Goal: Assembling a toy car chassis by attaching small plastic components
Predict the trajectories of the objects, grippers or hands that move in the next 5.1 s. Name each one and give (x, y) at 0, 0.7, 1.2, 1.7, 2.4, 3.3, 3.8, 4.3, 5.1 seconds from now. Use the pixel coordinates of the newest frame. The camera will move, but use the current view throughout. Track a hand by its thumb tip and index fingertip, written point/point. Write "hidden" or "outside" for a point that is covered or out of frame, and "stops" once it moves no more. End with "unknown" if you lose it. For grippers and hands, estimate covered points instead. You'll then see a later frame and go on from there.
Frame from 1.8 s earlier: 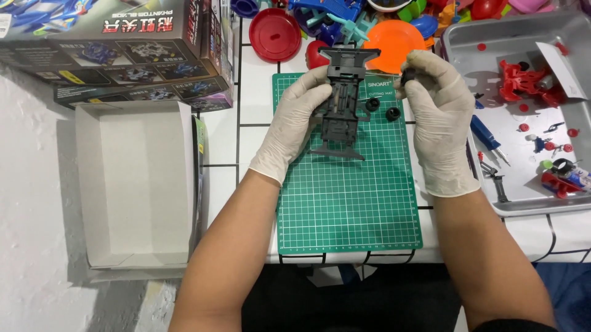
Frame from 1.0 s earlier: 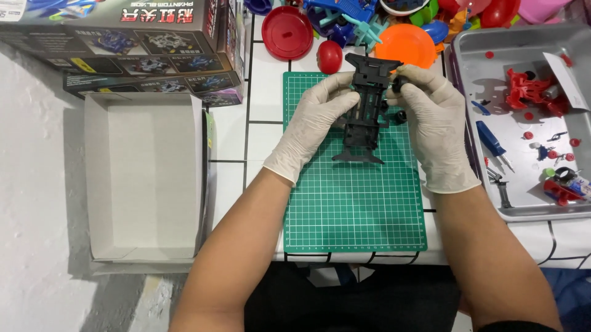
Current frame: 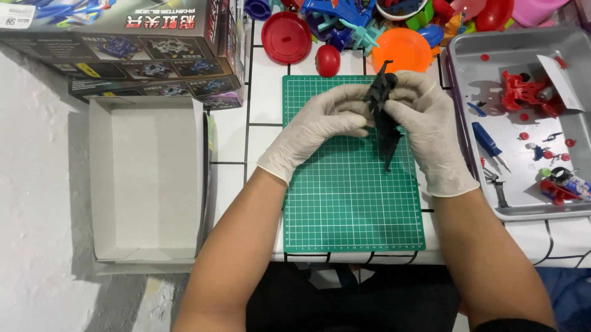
black toy car chassis: (383, 115) (380, 100) (388, 76) (382, 54) (334, 54) (345, 58) (351, 62) (354, 64) (354, 67)
black wheel with axle: (391, 81) hidden hidden hidden hidden (324, 99) (327, 101) (329, 102) (331, 103)
black wheel: (399, 119) (399, 119) (399, 119) (398, 119) (397, 119) (383, 92) (376, 94) (375, 97) (371, 103)
left hand: (373, 120)/(377, 88) (358, 110)/(373, 86) (346, 97)/(356, 69) (344, 93)/(350, 60) (334, 81)/(334, 57) (356, 95)/(343, 59) (356, 97)/(354, 63) (357, 98)/(353, 61) (355, 101)/(356, 68)
right hand: (377, 102)/(391, 76) (391, 97)/(394, 83) (423, 90)/(411, 87) (357, 109)/(373, 81) (403, 113)/(401, 101) (384, 94)/(382, 80) (382, 98)/(374, 80) (380, 100)/(374, 87) (372, 107)/(370, 95)

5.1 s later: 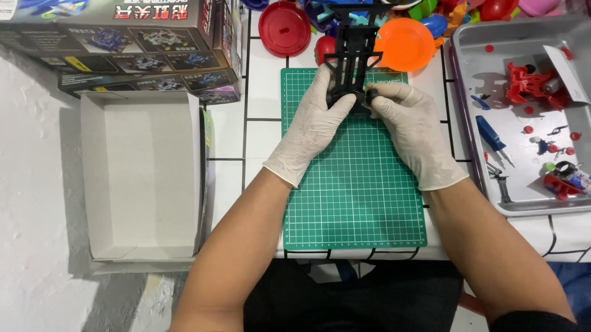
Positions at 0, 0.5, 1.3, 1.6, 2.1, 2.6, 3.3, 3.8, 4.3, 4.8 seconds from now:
black toy car chassis: (353, 59) (348, 57) (335, 56) (335, 54) (375, 77) (357, 131) (350, 98) (347, 95) (354, 99) (368, 101)
black wheel with axle: (330, 97) (328, 96) hidden hidden (397, 106) (394, 128) (382, 76) (379, 70) (384, 72) (397, 74)
black wheel: (371, 96) (369, 91) (370, 81) (371, 80) (410, 57) (363, 95) (338, 60) (332, 58) (334, 67) (349, 77)
left hand: (354, 94)/(355, 59) (361, 91)/(352, 58) (355, 87)/(341, 58) (356, 88)/(340, 61) (291, 70)/(375, 83) (364, 118)/(377, 123) (343, 81)/(360, 74) (344, 81)/(343, 55) (351, 88)/(354, 59) (365, 97)/(376, 78)
right hand: (371, 100)/(370, 87) (368, 93)/(370, 79) (390, 90)/(402, 56) (388, 86)/(396, 60) (419, 67)/(437, 41) (394, 71)/(380, 71) (408, 72)/(408, 48) (385, 86)/(384, 70) (380, 80)/(388, 63) (388, 77)/(398, 70)

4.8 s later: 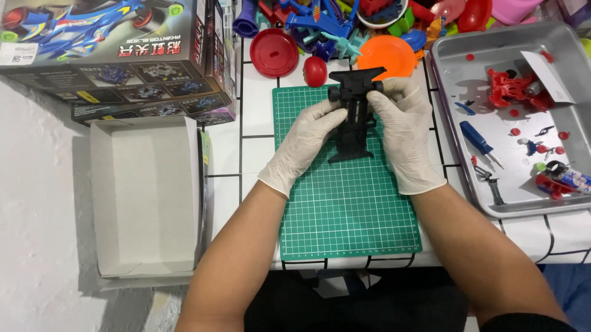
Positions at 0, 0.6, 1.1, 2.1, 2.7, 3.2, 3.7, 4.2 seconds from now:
black toy car chassis: (353, 114) (347, 122) (343, 124) stops
black wheel with axle: (377, 89) (372, 96) (370, 100) (364, 96) (365, 100) (362, 93) stops
black wheel: (333, 94) (328, 99) (327, 102) (318, 96) stops
left hand: (349, 111)/(358, 93) (319, 89)/(354, 93) (320, 91)/(351, 99) (307, 83)/(341, 91) (305, 86)/(344, 95) (353, 103)/(352, 95) (349, 103)/(351, 100) (351, 102)/(352, 100)
right hand: (369, 92)/(378, 84) (361, 99)/(373, 99) (362, 103)/(373, 105) (370, 94)/(364, 84) (374, 93)/(362, 91) (384, 88)/(367, 98) (373, 95)/(379, 79) (377, 99)/(382, 76)

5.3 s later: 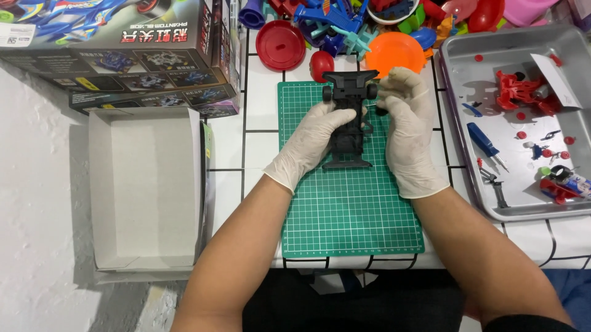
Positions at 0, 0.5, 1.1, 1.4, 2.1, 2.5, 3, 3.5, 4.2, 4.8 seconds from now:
black toy car chassis: (348, 119) (352, 129) (352, 132) (352, 131) (352, 132) (352, 133) (351, 133) (352, 133) (344, 124) (348, 129)
black wheel with axle: (371, 91) (381, 108) (376, 110) (374, 111) (374, 112) (375, 111) (373, 111) (376, 110) (375, 107) (371, 100)
black wheel: (327, 93) (340, 98) (344, 97) (345, 96) (351, 96) (352, 97) (349, 96) (351, 97) (336, 88) (338, 94)
left hand: (363, 110)/(361, 101) (354, 124)/(364, 121) (352, 124)/(364, 116) (346, 124)/(359, 113) (359, 119)/(372, 103) (360, 125)/(372, 107) (358, 120)/(370, 105) (358, 123)/(370, 112) (344, 105)/(357, 107) (353, 107)/(367, 107)
right hand: (385, 101)/(393, 73) (365, 114)/(375, 69) (363, 116)/(363, 77) (362, 117)/(361, 77) (361, 117)/(362, 78) (361, 113)/(364, 85) (363, 112)/(361, 85) (360, 112)/(363, 84) (386, 94)/(394, 66) (364, 104)/(381, 69)

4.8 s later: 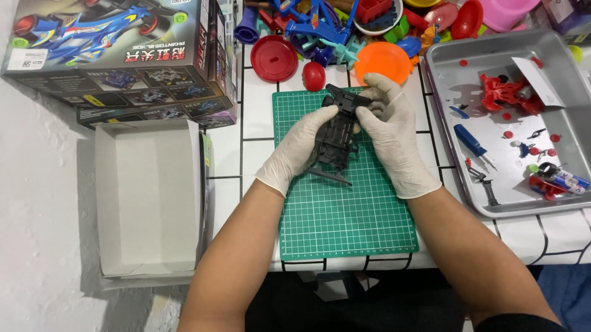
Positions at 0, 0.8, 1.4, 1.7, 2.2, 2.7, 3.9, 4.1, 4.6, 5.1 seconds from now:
black toy car chassis: (338, 134) (330, 124) (325, 119) (321, 113) (314, 116) (318, 121) stops
black wheel with axle: (358, 105) (352, 96) (347, 91) (336, 82) (329, 85) (335, 93) stops
black wheel: (327, 101) (311, 96) (306, 91) (295, 89) (290, 91) (297, 96) stops
left hand: (341, 113)/(355, 112) (336, 102)/(339, 105) (327, 99)/(331, 100) (315, 94)/(326, 94) (306, 89)/(321, 94) (307, 102)/(325, 99) (306, 101)/(332, 102) stops
right hand: (352, 110)/(367, 76) (378, 113)/(372, 90) (390, 108)/(384, 82) (395, 113)/(386, 94) (371, 115)/(369, 94) (386, 100)/(393, 78) (559, 152)/(548, 150) (552, 152)/(542, 155) (561, 141)/(551, 145) (535, 119)/(526, 119)

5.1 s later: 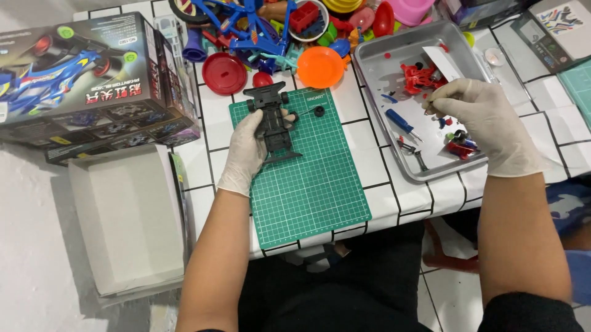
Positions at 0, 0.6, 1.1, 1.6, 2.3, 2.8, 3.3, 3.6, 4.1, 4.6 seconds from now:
black toy car chassis: (273, 123) (272, 123) (273, 123) (275, 123) (273, 116) (273, 115) (275, 114) (281, 115) stops
black wheel: (251, 105) (249, 104) (252, 103) (254, 104) (249, 99) (248, 97) (251, 96) (257, 97) stops
small metal part: (426, 105) (311, 125) (310, 125) (310, 130) (302, 113) (304, 108) (294, 121) (293, 127) stops
left hand: (259, 109)/(281, 107) (261, 109)/(274, 107) (263, 109)/(277, 108) (265, 110)/(279, 110) (262, 105)/(278, 101) (261, 103)/(275, 99) (260, 101)/(280, 100) (268, 104)/(283, 100) (272, 106)/(283, 100) (273, 105)/(282, 97)
right hand: (434, 103)/(428, 104) (314, 130)/(309, 122) (317, 129)/(309, 117) (313, 132)/(308, 124) (302, 115)/(302, 104) (308, 111)/(307, 102) (299, 125)/(299, 119) (295, 131)/(294, 122) stops

